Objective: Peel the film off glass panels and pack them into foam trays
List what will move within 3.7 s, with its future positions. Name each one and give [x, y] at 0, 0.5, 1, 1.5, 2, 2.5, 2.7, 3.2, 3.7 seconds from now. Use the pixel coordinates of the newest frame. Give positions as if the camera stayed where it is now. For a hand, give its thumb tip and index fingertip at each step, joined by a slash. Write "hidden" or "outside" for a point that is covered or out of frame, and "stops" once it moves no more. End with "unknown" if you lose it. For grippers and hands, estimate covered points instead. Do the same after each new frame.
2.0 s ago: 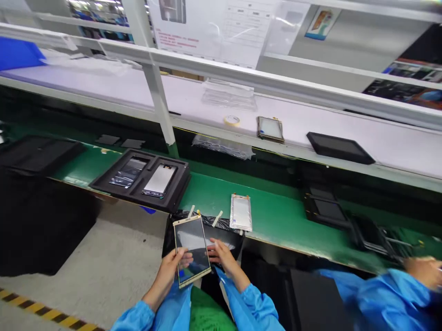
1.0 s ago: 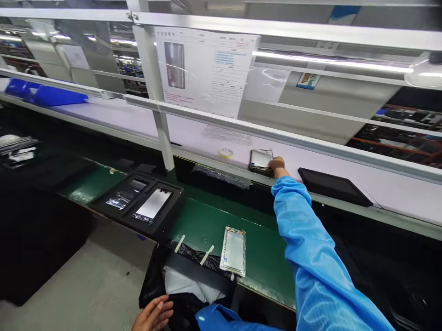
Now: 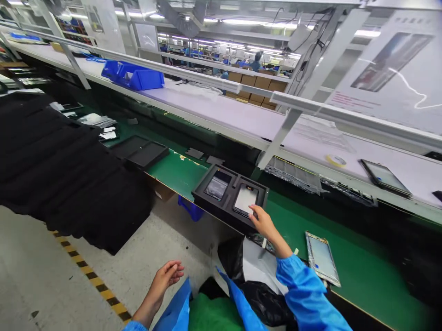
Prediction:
silver-backed display panel: [215, 161] [215, 161] [222, 160] [225, 152] [224, 168] [223, 175] [216, 170] [221, 183] [221, 181]
silver-backed display panel: [195, 153] [195, 153] [195, 153] [195, 153] [204, 152] [208, 157] [211, 157] [210, 152] [183, 148]
left hand: [179, 263]/[181, 264] [168, 183]/[167, 187] [190, 155]/[190, 154] [200, 154]/[193, 154] [202, 155]/[199, 155] [203, 163]/[208, 156] [205, 162]/[209, 157] [208, 156]/[207, 154] [178, 157]/[176, 157]
right hand: [250, 215]/[247, 207] [224, 159]/[222, 155] [223, 168]/[218, 162] [231, 157]/[226, 155] [224, 170]/[228, 171] [227, 173]/[229, 178] [221, 171]/[219, 170] [225, 184]/[223, 187] [215, 178]/[227, 179]

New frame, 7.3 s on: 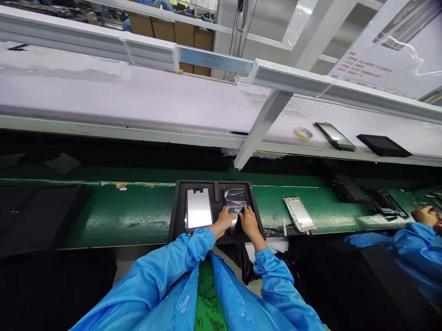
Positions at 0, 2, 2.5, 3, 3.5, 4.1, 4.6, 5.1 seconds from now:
silver-backed display panel: [64, 164] [72, 171] [190, 213] [196, 206] [199, 204] [203, 203] stops
black foam tray: [35, 217] [35, 217] [35, 217] [35, 217] [35, 217] [35, 217] [21, 199] [122, 217]
left hand: [236, 217]/[231, 205] [22, 231]/[46, 231] [177, 210]/[180, 204] [192, 212]/[192, 203] [193, 214]/[195, 202] [26, 252]/[34, 247] outside [36, 229]/[44, 221]
right hand: [241, 212]/[243, 206] [90, 175]/[93, 174] [200, 219]/[205, 206] [200, 219]/[206, 210] [202, 215]/[208, 208] [65, 232]/[65, 223] [21, 223]/[24, 225] [153, 259]/[145, 257]

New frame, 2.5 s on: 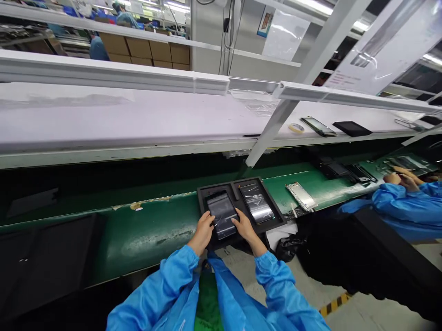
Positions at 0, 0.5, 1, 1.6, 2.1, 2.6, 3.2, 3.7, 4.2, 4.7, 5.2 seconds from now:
silver-backed display panel: [222, 215] [222, 209] [224, 207] [227, 205] [227, 205] [227, 205] hidden hidden hidden hidden hidden
silver-backed display panel: [33, 201] [33, 201] [33, 201] [33, 201] [33, 201] [33, 201] [33, 201] [33, 201] [33, 201] [33, 201] [110, 174]
black foam tray: [38, 262] [38, 262] [38, 262] [38, 262] [42, 241] [165, 232] [235, 209] [236, 208] [249, 203] [244, 191] [244, 191]
left hand: [214, 214]/[211, 210] [224, 214]/[219, 207] [229, 214]/[224, 204] [79, 290]/[83, 283] outside [89, 262]/[90, 254] [215, 226]/[209, 218] [211, 228]/[205, 216] [212, 228]/[200, 216] [98, 239]/[108, 238] [63, 238]/[87, 235]
right hand: [233, 218]/[233, 207] [231, 219]/[233, 211] [232, 215]/[234, 208] [107, 261]/[103, 253] [59, 263]/[61, 265] [217, 259]/[206, 260] [284, 215]/[285, 208] [282, 212]/[284, 208] [267, 200]/[273, 193] [121, 191]/[113, 187] [111, 179]/[110, 178]

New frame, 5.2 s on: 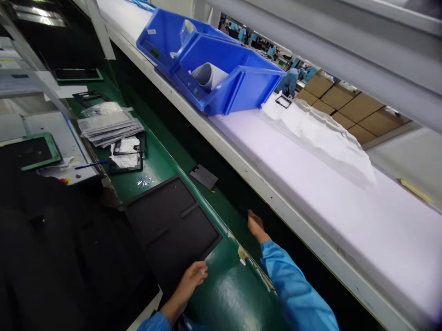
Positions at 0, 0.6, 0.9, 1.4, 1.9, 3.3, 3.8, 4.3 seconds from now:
silver-backed display panel: [256, 219] [195, 245] [191, 250] [212, 254] outside hidden hidden hidden
silver-backed display panel: [204, 177] [207, 181] [212, 180] outside hidden hidden outside hidden
left hand: [204, 266]/[206, 264] [186, 247]/[186, 243] [180, 253]/[183, 245] [210, 306]/[213, 293] outside unknown
right hand: [248, 218]/[245, 212] [215, 196]/[214, 188] [214, 190]/[214, 182] [271, 318]/[255, 313] unknown

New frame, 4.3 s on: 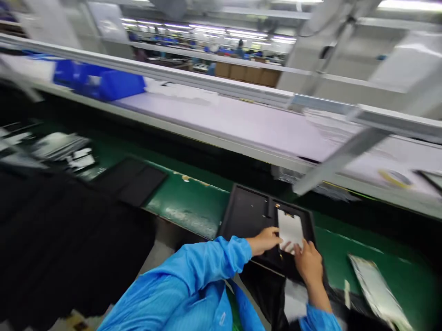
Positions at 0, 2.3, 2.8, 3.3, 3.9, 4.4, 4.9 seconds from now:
gold-edged glass panel: [378, 292] [378, 292] [378, 292] [372, 291] [377, 293] [380, 293] [390, 295]

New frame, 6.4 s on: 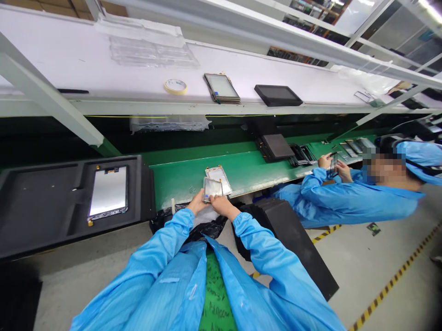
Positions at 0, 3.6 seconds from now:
gold-edged glass panel: [213, 189] [190, 259]
right hand: [214, 203]/[212, 199] [219, 235]/[218, 236]

